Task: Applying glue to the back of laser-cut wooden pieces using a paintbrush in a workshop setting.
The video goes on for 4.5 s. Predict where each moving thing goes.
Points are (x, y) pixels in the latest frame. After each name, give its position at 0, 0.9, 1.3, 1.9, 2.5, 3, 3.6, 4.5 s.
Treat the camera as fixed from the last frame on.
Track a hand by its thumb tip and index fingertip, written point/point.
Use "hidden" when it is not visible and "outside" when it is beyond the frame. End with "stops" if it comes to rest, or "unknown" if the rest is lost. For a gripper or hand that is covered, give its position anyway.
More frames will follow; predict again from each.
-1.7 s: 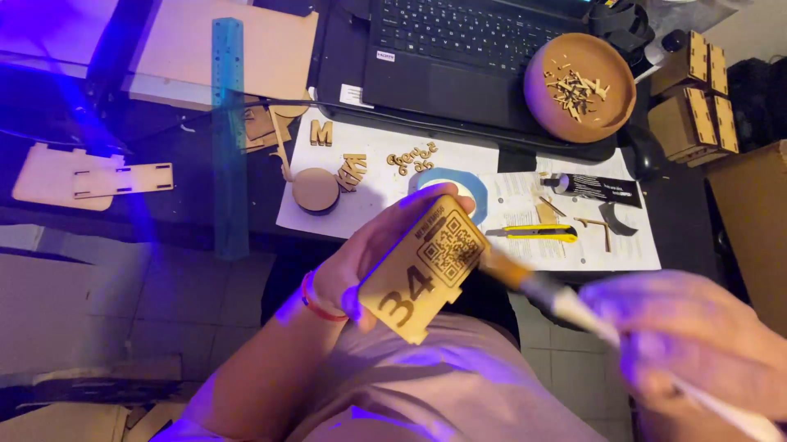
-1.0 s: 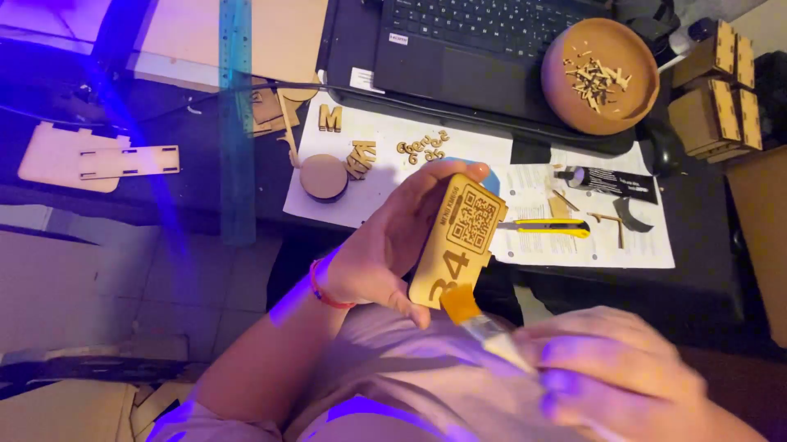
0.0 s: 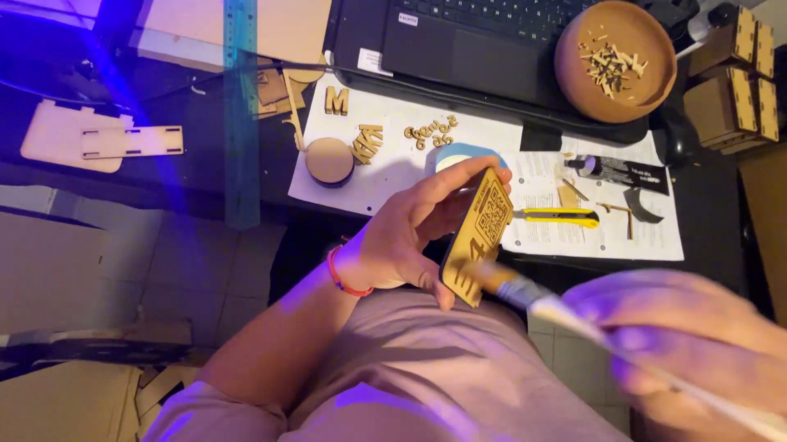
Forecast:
flat paintbrush with wooden handle: (615, 346) (609, 206) (610, 198) (570, 226) (616, 243) (591, 241) (652, 179) (621, 243)
wooden plaque with 34 and QR code: (477, 238) (484, 242) (478, 237) (481, 228) (471, 226) (472, 229) (461, 242) (469, 245)
left hand: (437, 302)/(491, 164) (444, 299)/(503, 168) (441, 292)/(497, 163) (439, 291)/(489, 155) (428, 288)/(479, 150) (424, 291)/(485, 152) (402, 294)/(487, 170) (413, 298)/(491, 170)
right hand: (617, 387)/(593, 327) (627, 202)/(615, 189) (625, 193)/(619, 182) (581, 214)/(574, 205) (627, 226)/(624, 224) (595, 236)/(588, 235) (663, 164)/(661, 171) (631, 220)/(634, 228)

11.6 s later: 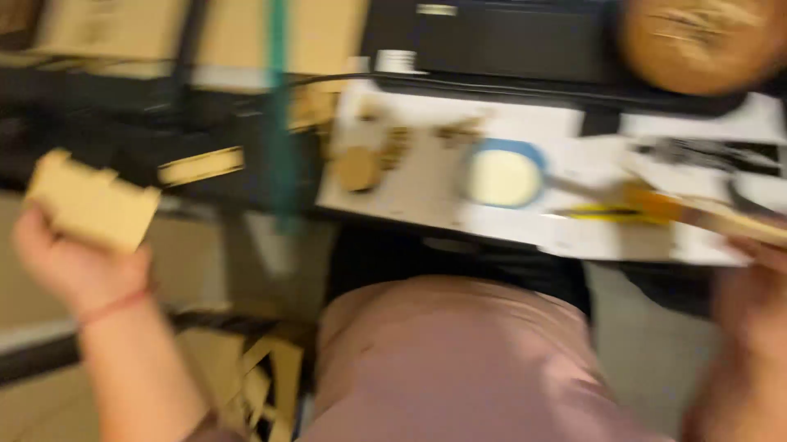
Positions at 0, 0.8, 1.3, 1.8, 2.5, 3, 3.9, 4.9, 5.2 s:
flat paintbrush with wooden handle: (719, 219) (523, 164) (636, 132) (473, 236) (500, 266) (467, 266) (481, 288) (526, 324) (523, 341)
wooden plaque engraved KM 656: (92, 203) (354, 216) (404, 212) (440, 199) (418, 216) (419, 218) (410, 212) (402, 211) (402, 210)
left hand: (37, 203)/(57, 160) (294, 193)/(338, 159) (368, 166)/(392, 135) (387, 159)/(453, 133) (374, 174)/(446, 147) (369, 181)/(443, 144) (354, 172)/(433, 142) (343, 172)/(415, 135) (343, 170)/(413, 136)
right hand: (747, 287)/(747, 255) (515, 170)/(521, 168) (651, 125)/(665, 120) (472, 257)/(472, 244) (492, 283)/(495, 265) (477, 293)/(463, 275) (485, 312)/(475, 296) (544, 351)/(523, 330) (533, 368)/(520, 349)

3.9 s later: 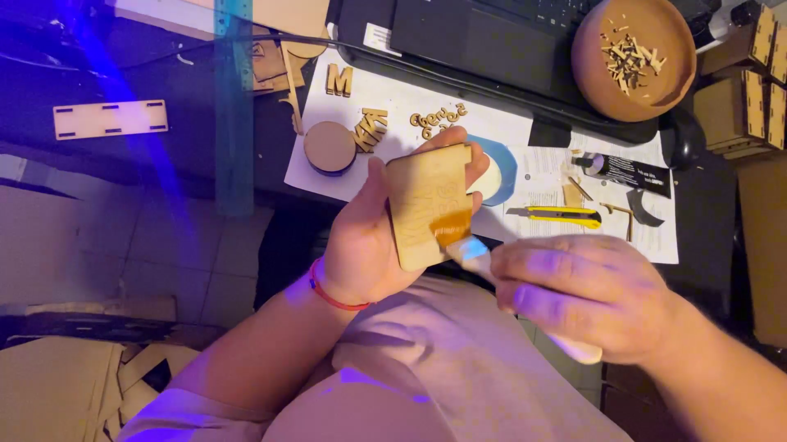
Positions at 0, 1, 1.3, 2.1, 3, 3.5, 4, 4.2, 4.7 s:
flat paintbrush with wooden handle: (516, 289) (563, 324) (558, 340) (534, 352) (584, 292) (533, 182) (553, 169) (593, 207) (521, 211)
wooden plaque engraved KM 656: (430, 206) (423, 204) (428, 203) (429, 205) (437, 231) (447, 252) (444, 266) stops
left hand: (375, 156)/(459, 135) (365, 154)/(445, 124) (370, 151)/(446, 125) (375, 160)/(443, 123) (378, 178)/(467, 149) (353, 186)/(479, 181) (367, 205)/(495, 215) (359, 200)/(489, 222) (370, 205)/(490, 215)
right hand: (525, 313)/(507, 297) (582, 350)/(561, 330) (573, 367)/(554, 348) (559, 389)/(529, 365) (551, 298)/(538, 276) (493, 185)/(503, 181) (517, 166)/(526, 166) (595, 221)/(586, 199) (502, 223)/(514, 188)

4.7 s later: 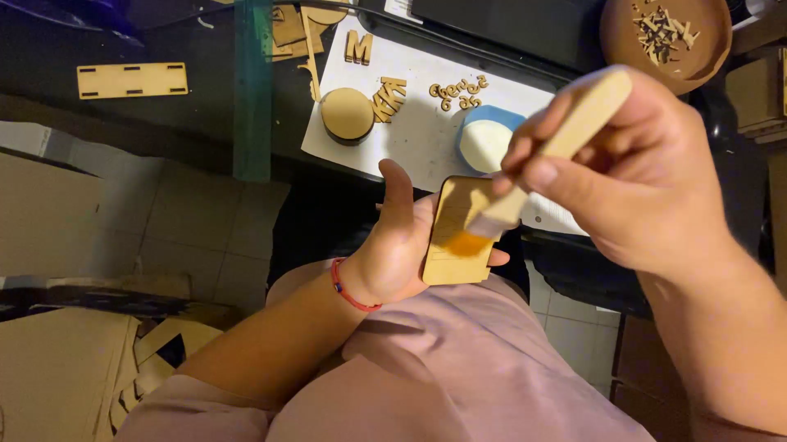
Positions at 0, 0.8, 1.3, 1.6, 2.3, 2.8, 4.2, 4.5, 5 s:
flat paintbrush with wooden handle: (545, 160) (565, 86) (563, 100) (525, 144) (599, 121) (652, 121) (619, 183) (584, 144) (520, 141)
wooden plaque engraved KM 656: (462, 231) (461, 235) (461, 225) (463, 228) (463, 234) (461, 232) (455, 236) (455, 236) (451, 216)
left hand: (386, 164)/(508, 181) (379, 164)/(515, 194) (375, 159)/(506, 175) (372, 161)/(507, 174) (388, 164)/(507, 205) (373, 163)/(478, 187) (371, 160)/(488, 185) (368, 164)/(478, 176) (349, 164)/(485, 158)
right hand: (524, 173)/(539, 136) (535, 77)/(574, 58) (540, 91)/(570, 75) (497, 139)/(525, 123) (582, 107)/(611, 93) (642, 104)/(690, 83) (585, 178)/(636, 166) (558, 138)/(604, 118) (486, 136)/(529, 115)

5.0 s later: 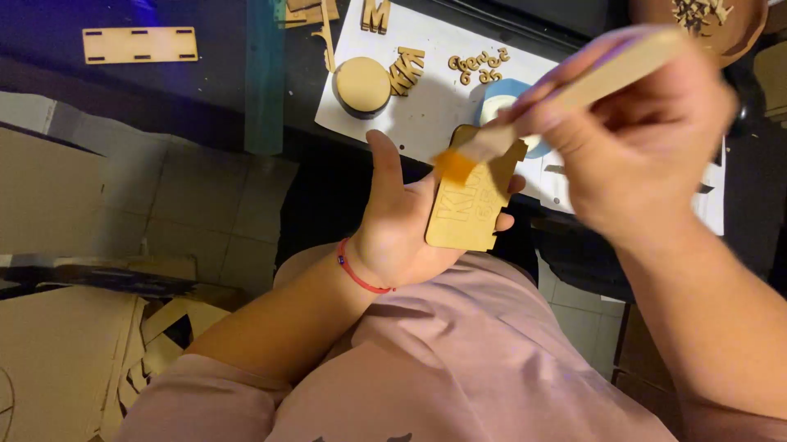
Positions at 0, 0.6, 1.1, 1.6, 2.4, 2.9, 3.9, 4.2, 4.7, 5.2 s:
flat paintbrush with wooden handle: (559, 104) (561, 295) (523, 300) (497, 313) (494, 309) (593, 271) (585, 103) (548, 211) (589, 82) (548, 149)
wooden plaque engraved KM 656: (473, 190) (455, 176) (451, 177) (446, 185) (447, 176) (446, 189) (462, 211) (461, 206) (454, 205) (449, 194)
left hand: (369, 133)/(512, 130) (340, 132)/(470, 101) (343, 134)/(469, 102) (343, 134)/(458, 117) (337, 126)/(473, 85) (384, 126)/(484, 102) (379, 145)/(512, 152) (371, 138)/(515, 155) (353, 140)/(502, 140) (337, 131)/(484, 113)
right hand: (522, 99)/(570, 75) (567, 336)/(578, 316) (544, 351)/(536, 337) (531, 352)/(514, 338) (508, 353)/(502, 346) (579, 282)/(589, 271) (553, 101)/(572, 95) (524, 231)/(527, 224) (597, 74)/(635, 32) (532, 147)/(563, 118)

